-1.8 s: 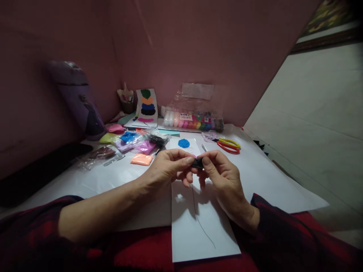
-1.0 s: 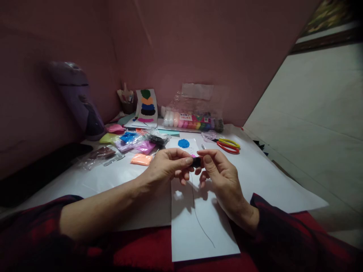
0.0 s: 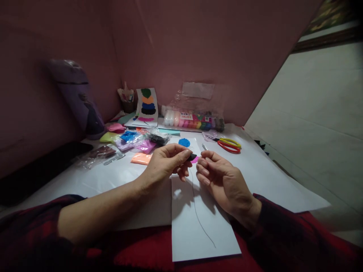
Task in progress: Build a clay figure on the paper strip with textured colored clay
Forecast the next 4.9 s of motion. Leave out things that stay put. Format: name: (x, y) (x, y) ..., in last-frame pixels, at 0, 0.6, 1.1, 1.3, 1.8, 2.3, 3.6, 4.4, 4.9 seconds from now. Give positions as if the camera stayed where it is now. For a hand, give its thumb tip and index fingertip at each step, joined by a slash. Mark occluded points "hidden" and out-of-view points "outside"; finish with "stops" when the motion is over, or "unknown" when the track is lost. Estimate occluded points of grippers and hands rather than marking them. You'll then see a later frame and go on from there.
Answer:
small lump of black clay: (192, 157) (193, 160) (194, 161) (193, 160) (185, 160) (177, 160) (181, 168) (183, 163) (184, 159)
left hand: (194, 151)/(191, 154) (195, 160)/(192, 156) (196, 159)/(193, 157) (195, 157)/(192, 156) (196, 154)/(187, 155) (192, 161)/(194, 161) (186, 171)/(191, 173) (180, 153)/(179, 156) (191, 163)/(191, 153)
right hand: (205, 160)/(206, 155) (207, 159)/(208, 161) (205, 161)/(207, 164) (205, 161)/(208, 163) (201, 156)/(202, 168) (197, 158)/(198, 165) (192, 168)/(194, 175) (203, 158)/(198, 158) (199, 160)/(200, 156)

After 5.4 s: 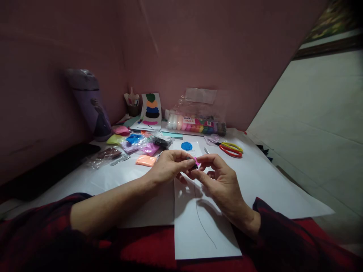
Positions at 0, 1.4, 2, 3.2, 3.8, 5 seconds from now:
small lump of black clay: (193, 167) (198, 164) (197, 162) (197, 164) (198, 160) (198, 166)
right hand: (193, 169)/(198, 162) (192, 169)/(196, 162) (200, 163)/(204, 164) (196, 165)/(201, 165) (201, 159)/(206, 161) (200, 165)/(205, 166)

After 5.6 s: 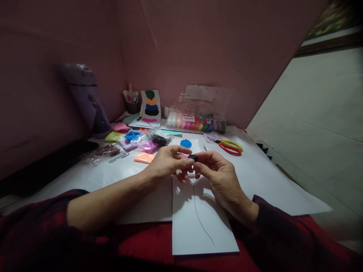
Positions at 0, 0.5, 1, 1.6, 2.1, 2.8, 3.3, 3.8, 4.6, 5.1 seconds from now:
left hand: (197, 160)/(193, 154) (199, 162)/(198, 163) (192, 155)/(194, 153) (201, 166)/(194, 162) (202, 162)/(199, 159) (193, 157)/(194, 157) (194, 159)/(193, 157) (196, 161)/(196, 159) (194, 157)/(193, 158) (195, 156)/(191, 157)
right hand: (193, 162)/(196, 158) (193, 161)/(196, 161) (199, 156)/(200, 157) (191, 162)/(196, 162) (195, 162)/(198, 159) (198, 158)/(204, 162) (192, 161)/(195, 158) (193, 162)/(197, 159) (196, 160)/(202, 163) (198, 156)/(200, 160)

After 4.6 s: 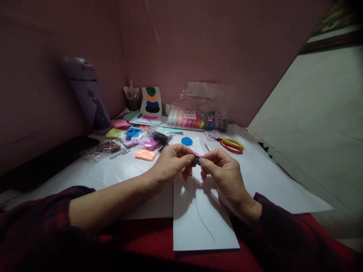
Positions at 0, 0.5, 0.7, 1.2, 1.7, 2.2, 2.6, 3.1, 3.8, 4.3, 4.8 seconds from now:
right hand: (198, 157)/(204, 161) (200, 154)/(201, 158) (196, 157)/(197, 158) (194, 159)/(197, 159) (203, 156)/(208, 156) (198, 156)/(199, 158) (194, 158)/(197, 153) (195, 160)/(196, 159) (200, 154)/(202, 155) (191, 164)/(192, 158) (192, 163)/(193, 160)

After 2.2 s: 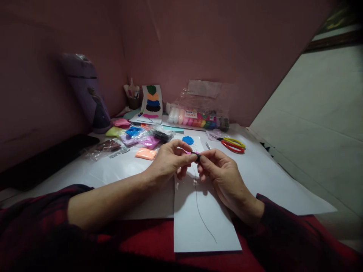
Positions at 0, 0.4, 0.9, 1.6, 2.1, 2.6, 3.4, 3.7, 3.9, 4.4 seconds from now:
left hand: (200, 154)/(192, 153) (197, 154)/(197, 158) (199, 153)/(198, 161) (193, 153)/(192, 152) (203, 153)/(193, 158) (203, 155)/(194, 162) (203, 157)/(197, 155) (200, 157)/(194, 158) (195, 159)/(193, 158) (196, 157)/(192, 157)
right hand: (199, 155)/(201, 158) (196, 158)/(198, 153) (196, 160)/(197, 158) (201, 153)/(204, 155) (192, 163)/(193, 158) (193, 163)/(195, 160) (199, 156)/(199, 158) (197, 155)/(198, 156) stops

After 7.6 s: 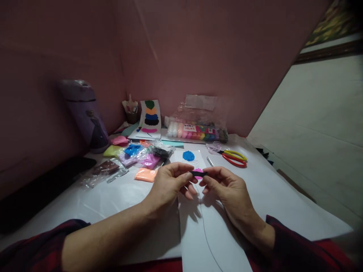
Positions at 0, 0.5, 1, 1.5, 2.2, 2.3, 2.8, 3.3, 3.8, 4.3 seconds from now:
small lump of black clay: (198, 174) (198, 179) (201, 181) (197, 179) (203, 179) (202, 179) (198, 181) (199, 182) (201, 180) (199, 185)
left hand: (197, 173)/(194, 170) (200, 183)/(194, 175) (205, 178)/(198, 180) (197, 177)/(191, 176) (204, 176)/(200, 174) (205, 176)/(201, 178) (203, 177)/(198, 178) (203, 176)/(198, 177) (206, 176)/(200, 179) (207, 177)/(197, 185)
right hand: (202, 175)/(204, 173) (202, 182)/(195, 176) (198, 185)/(202, 180) (202, 178)/(205, 182) (204, 178)/(202, 179) (201, 182)/(201, 177) (201, 181)/(203, 184) (203, 175)/(204, 179) (199, 183)/(197, 179) (201, 184)/(204, 185)

